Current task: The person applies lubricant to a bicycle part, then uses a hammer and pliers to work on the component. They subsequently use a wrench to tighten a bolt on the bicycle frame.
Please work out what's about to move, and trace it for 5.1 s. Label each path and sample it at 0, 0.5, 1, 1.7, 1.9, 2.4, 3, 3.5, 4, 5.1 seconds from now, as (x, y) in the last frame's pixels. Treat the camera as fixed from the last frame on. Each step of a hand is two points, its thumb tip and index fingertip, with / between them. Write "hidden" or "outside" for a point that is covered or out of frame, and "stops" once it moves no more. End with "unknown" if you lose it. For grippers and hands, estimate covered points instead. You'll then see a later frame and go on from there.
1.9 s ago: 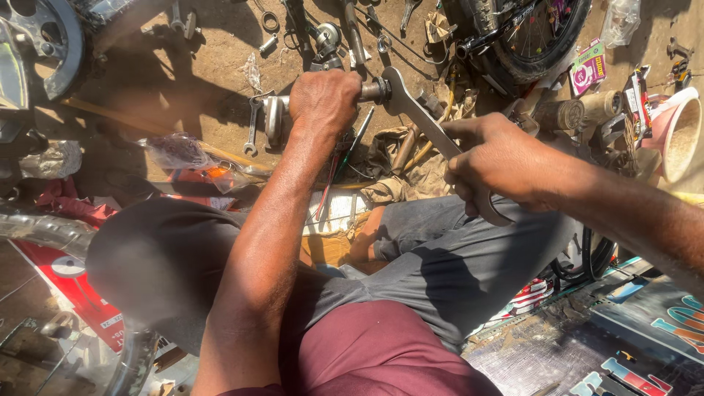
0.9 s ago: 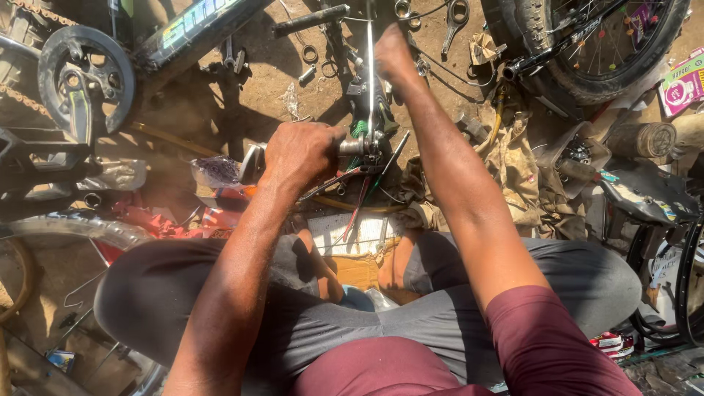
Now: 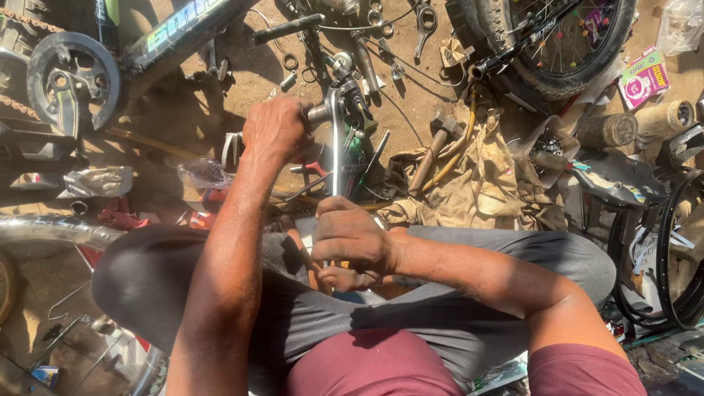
large flat open-end spanner: (337, 165) (348, 187) (359, 209) stops
threaded metal tube with nut: (303, 117) (300, 130) (327, 153) (334, 154) (334, 156) (335, 155) (338, 157) (338, 154) (354, 143) (363, 153)
red-handled pipe wrench: (231, 151) (212, 158) (259, 169) (281, 200) (280, 195) (289, 183) (293, 186) (292, 194) (270, 251) (270, 251)
left hand: (298, 126)/(301, 118) (295, 146)/(298, 134) (321, 156)/(324, 153) (340, 149)/(336, 147) (338, 151)/(337, 148) (348, 150)/(344, 149) (346, 149)/(340, 150) (351, 158)/(349, 154) (342, 138)/(341, 131) (353, 155)/(350, 143)
right hand: (319, 270)/(314, 255) (346, 123)/(345, 120) (363, 156)/(364, 154) (372, 150)/(382, 150) (378, 160)/(383, 153) (377, 174)/(390, 160) (389, 178)/(393, 174) (381, 172)/(387, 167) (375, 178)/(380, 168) (382, 176)/(389, 142)

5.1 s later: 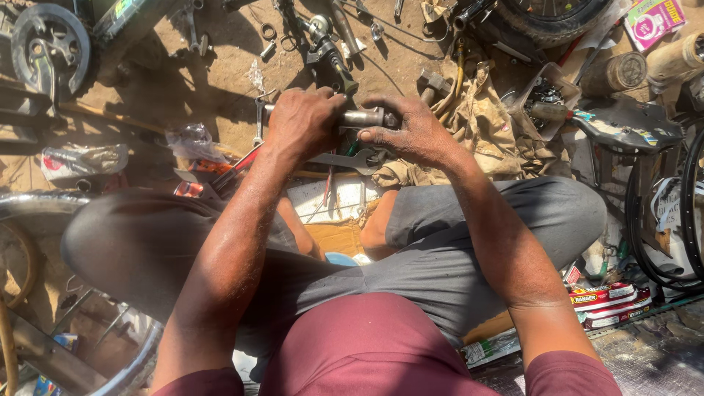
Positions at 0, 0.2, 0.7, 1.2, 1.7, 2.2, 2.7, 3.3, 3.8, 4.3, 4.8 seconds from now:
threaded metal tube with nut: (347, 117) (334, 104) (426, 23) (430, 21) (444, 15) (358, 78) (356, 70) (361, 46) (350, 65) (337, 118) (335, 112)
red-handled pipe wrench: (229, 176) (229, 176) (210, 172) (215, 169) (219, 164) (185, 154) (300, 163) (319, 157) (312, 127) (310, 105) (308, 102)
left hand: (339, 121)/(335, 109) (280, 110)/(284, 81) (220, 199)/(212, 196) (201, 187)/(185, 187) (218, 177)/(213, 174) (112, 92)/(162, 82) (280, 124)/(295, 128) (321, 137)/(316, 112) (312, 111)/(309, 95) (299, 99)/(285, 73) (291, 99)/(286, 80)
right hand: (362, 135)/(371, 103) (365, 115)/(371, 106) (461, 41)/(453, 45) (473, 37)/(452, 49) (468, 6)/(438, 25) (340, 135)/(318, 105) (327, 147)/(321, 131) (319, 101)/(320, 92) (357, 120)/(363, 101) (365, 146)/(360, 127) (366, 139)/(361, 120)

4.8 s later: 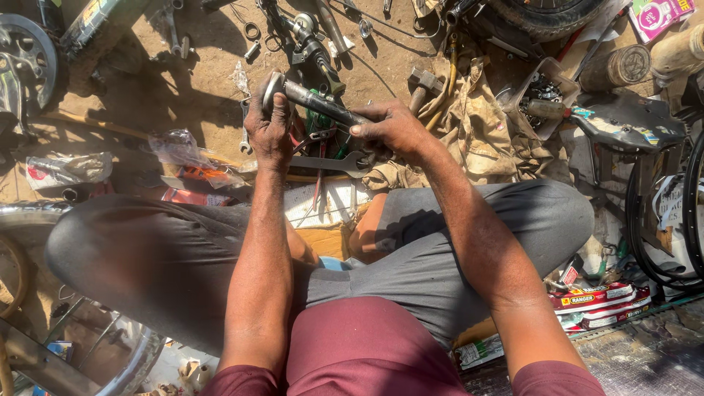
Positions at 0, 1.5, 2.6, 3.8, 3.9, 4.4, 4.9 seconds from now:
red-handled pipe wrench: (272, 97) (281, 101) (258, 101) (266, 99) (269, 101) (276, 98) (269, 100)
left hand: (278, 94)/(273, 74) (304, 93)/(295, 86) (270, 91)/(266, 83) (280, 92)/(276, 86) (283, 95)/(279, 88) (291, 90)/(284, 84) (282, 91)/(277, 85)
right hand: (354, 132)/(350, 113) (359, 149)/(346, 119) (368, 140)/(380, 131) (368, 155)/(377, 145) (362, 161)/(371, 155) (377, 128)/(383, 117) (378, 132)/(385, 129)

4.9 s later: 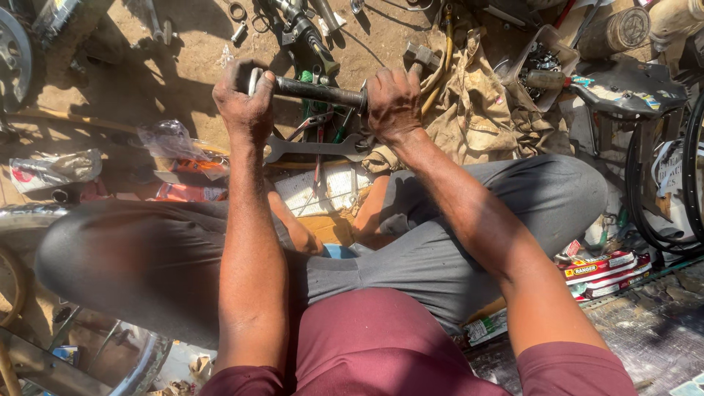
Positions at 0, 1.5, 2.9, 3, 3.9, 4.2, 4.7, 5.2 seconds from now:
threaded metal tube with nut: (318, 92) (318, 106) (311, 98) (310, 103) (324, 111) (322, 102) (322, 111) (321, 99)
red-handled pipe wrench: (255, 84) (261, 84) (247, 82) (245, 76) (269, 91) (263, 92) (263, 92) (258, 87)
left hand: (268, 72)/(262, 66) (275, 79)/(271, 70) (263, 70)/(260, 61) (262, 73)/(260, 64) (282, 85)/(276, 76) (278, 80)/(273, 72) (276, 80)/(273, 73) (272, 77)/(268, 70)
right hand: (371, 110)/(378, 107) (361, 146)/(366, 144) (366, 123)/(369, 113) (356, 149)/(363, 132) (363, 152)/(369, 145) (360, 135)/(374, 121) (368, 140)/(377, 136) (365, 128)/(375, 120)

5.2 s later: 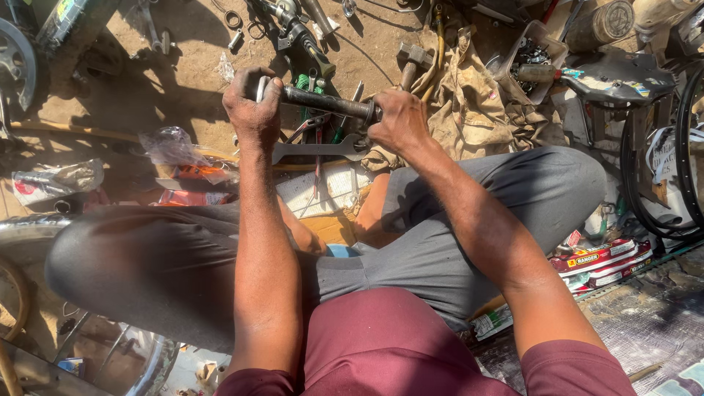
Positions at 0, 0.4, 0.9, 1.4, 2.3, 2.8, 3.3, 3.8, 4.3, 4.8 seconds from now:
threaded metal tube with nut: (323, 102) (324, 114) (324, 115) (327, 99) (320, 109) (324, 109) (328, 118) (325, 106) (328, 109) (327, 100)
right hand: (367, 129)/(376, 121) (364, 158)/(366, 155) (366, 156)/(372, 146) (366, 133)/(380, 124) (365, 149)/(364, 150) (366, 155)/(369, 152) (366, 157)/(374, 146) (368, 137)/(378, 126) (365, 157)/(368, 161) (376, 121)/(387, 119)

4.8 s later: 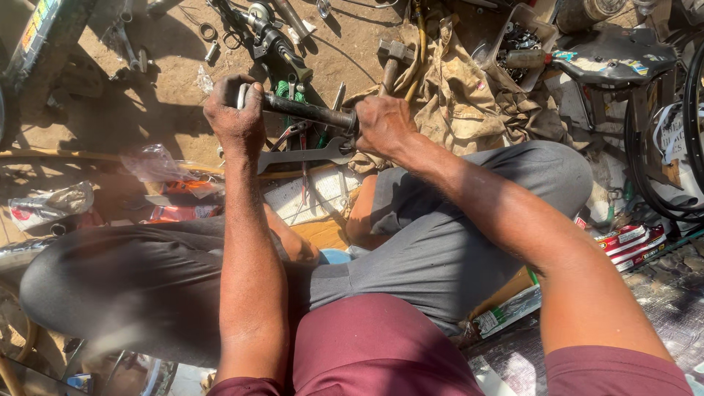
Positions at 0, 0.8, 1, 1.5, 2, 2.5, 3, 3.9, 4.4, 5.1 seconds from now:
threaded metal tube with nut: (306, 110) (280, 99) (279, 108) (283, 91) (303, 104) (307, 110) (306, 117) (313, 105) (307, 102) (311, 99)
red-handled pipe wrench: (243, 98) (209, 86) (210, 82) (211, 85) (234, 96) (243, 95) (241, 100) (248, 94) (241, 94) (247, 90)
left hand: (254, 85)/(249, 82) (228, 75)/(222, 70) (227, 74)/(222, 63) (225, 75)/(221, 68) (248, 82)/(243, 76) (258, 85)/(254, 78) (257, 87)/(251, 79) (263, 87)/(258, 78) (257, 83)/(252, 76) (260, 80)/(255, 78)
right hand: (359, 126)/(369, 123) (349, 119)/(351, 111) (333, 156)/(337, 145) (347, 105)/(353, 98) (366, 122)/(367, 116) (358, 144)/(364, 140) (351, 151)/(356, 149) (357, 124)/(371, 118) (362, 126)/(372, 113) (370, 131)/(377, 126)

